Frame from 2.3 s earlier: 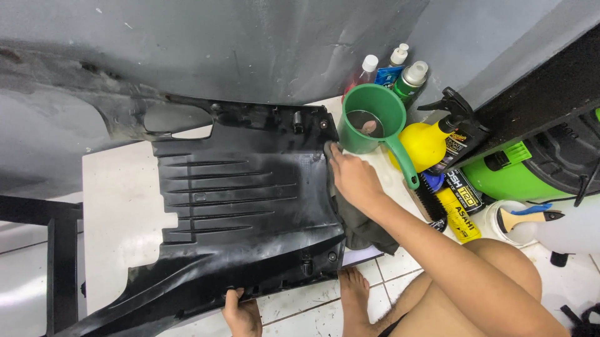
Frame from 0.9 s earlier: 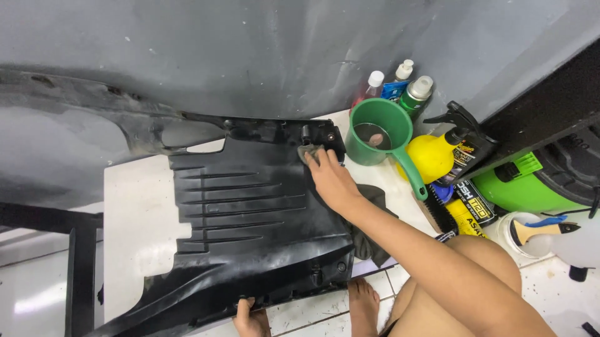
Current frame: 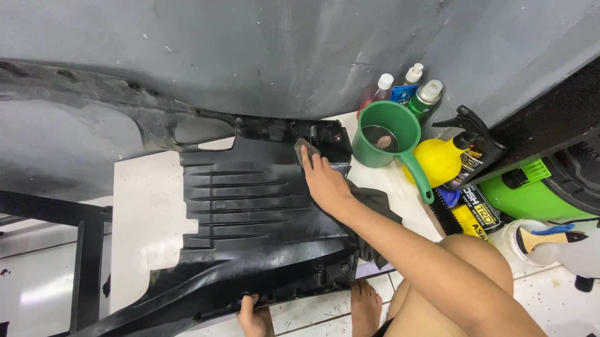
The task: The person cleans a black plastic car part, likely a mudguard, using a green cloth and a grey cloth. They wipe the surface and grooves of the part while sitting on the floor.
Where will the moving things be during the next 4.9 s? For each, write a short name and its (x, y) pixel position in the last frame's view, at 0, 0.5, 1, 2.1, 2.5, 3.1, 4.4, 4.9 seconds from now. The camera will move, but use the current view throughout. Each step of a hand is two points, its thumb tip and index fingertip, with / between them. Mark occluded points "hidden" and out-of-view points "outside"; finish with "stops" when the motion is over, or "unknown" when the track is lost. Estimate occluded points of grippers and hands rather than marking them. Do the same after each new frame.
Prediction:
dark grey-green cloth: (366, 204) (363, 203) (361, 214) (360, 213) (363, 211) (362, 214) (358, 207) (356, 193)
right hand: (320, 174)/(303, 145) (316, 176)/(300, 145) (325, 153)/(318, 136) (326, 148)/(326, 139) (318, 156)/(317, 146) (325, 154)/(323, 135) (312, 148)/(306, 129) (319, 162)/(300, 134)

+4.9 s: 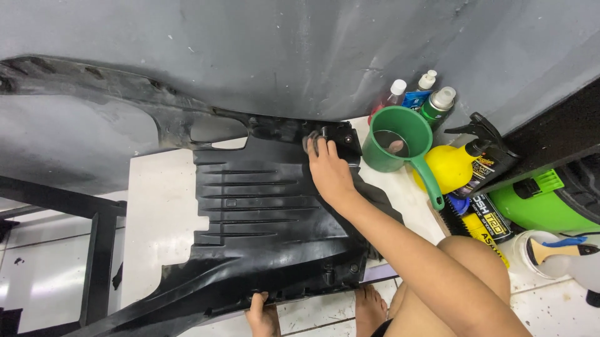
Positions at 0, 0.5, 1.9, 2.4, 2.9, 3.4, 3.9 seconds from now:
dark grey-green cloth: (366, 197) (356, 192) (352, 186) (350, 184) (350, 196) (354, 211) (361, 201)
left hand: (265, 293)/(257, 286) (267, 292)/(263, 292) (270, 290)/(267, 294) (272, 291)/(267, 303) (271, 290)/(264, 302) stops
right hand: (329, 164)/(312, 137) (309, 166)/(293, 143) (308, 161)/(283, 125) (302, 158)/(278, 141) (296, 193)/(275, 179) (306, 221)/(275, 209) (324, 201)/(296, 185)

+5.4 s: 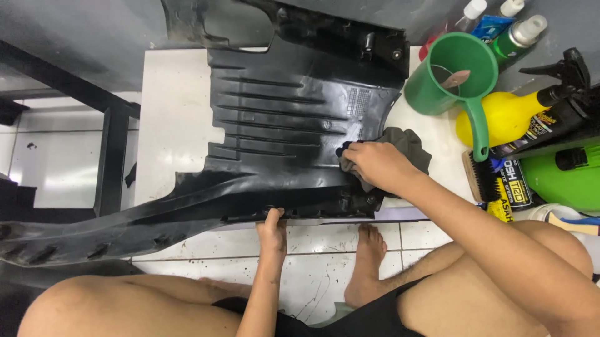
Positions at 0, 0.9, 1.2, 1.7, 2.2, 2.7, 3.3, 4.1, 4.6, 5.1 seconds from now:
dark grey-green cloth: (396, 152) (381, 165) (380, 165) (382, 163) (376, 168) (376, 172) (375, 167) (281, 159) (312, 148) (284, 173)
right hand: (356, 168)/(346, 165) (321, 205)/(315, 215) (318, 208)/(313, 215) (318, 197)/(311, 197) (301, 211)/(299, 211) (302, 213)/(304, 209) (308, 195)/(305, 181) (318, 190)/(290, 164) (323, 139)/(320, 126) (278, 170)/(271, 150)

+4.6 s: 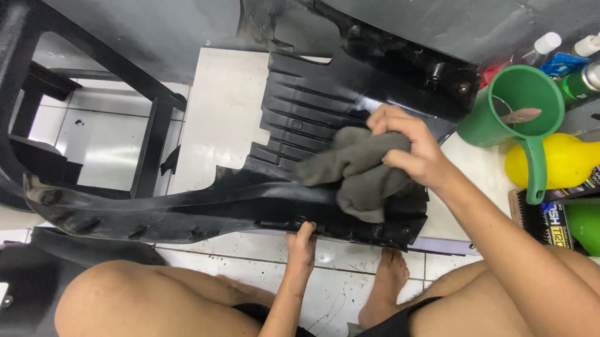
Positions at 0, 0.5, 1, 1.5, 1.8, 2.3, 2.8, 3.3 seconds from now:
dark grey-green cloth: (361, 168) (321, 187) (314, 186) (338, 172) (352, 176) (371, 174) (385, 189) (374, 180)
left hand: (315, 227)/(311, 215) (318, 228)/(315, 217) (314, 227)/(303, 235) (310, 225)/(303, 227) (308, 225)/(298, 233) (306, 225)/(294, 236) (302, 224)/(298, 229) (309, 223)/(302, 230)
right hand: (375, 162)/(373, 148) (316, 183)/(312, 162) (321, 208)/(312, 177) (339, 198)/(333, 165) (350, 196)/(350, 162) (375, 193)/(371, 160) (390, 208)/(385, 175) (374, 202)/(378, 164)

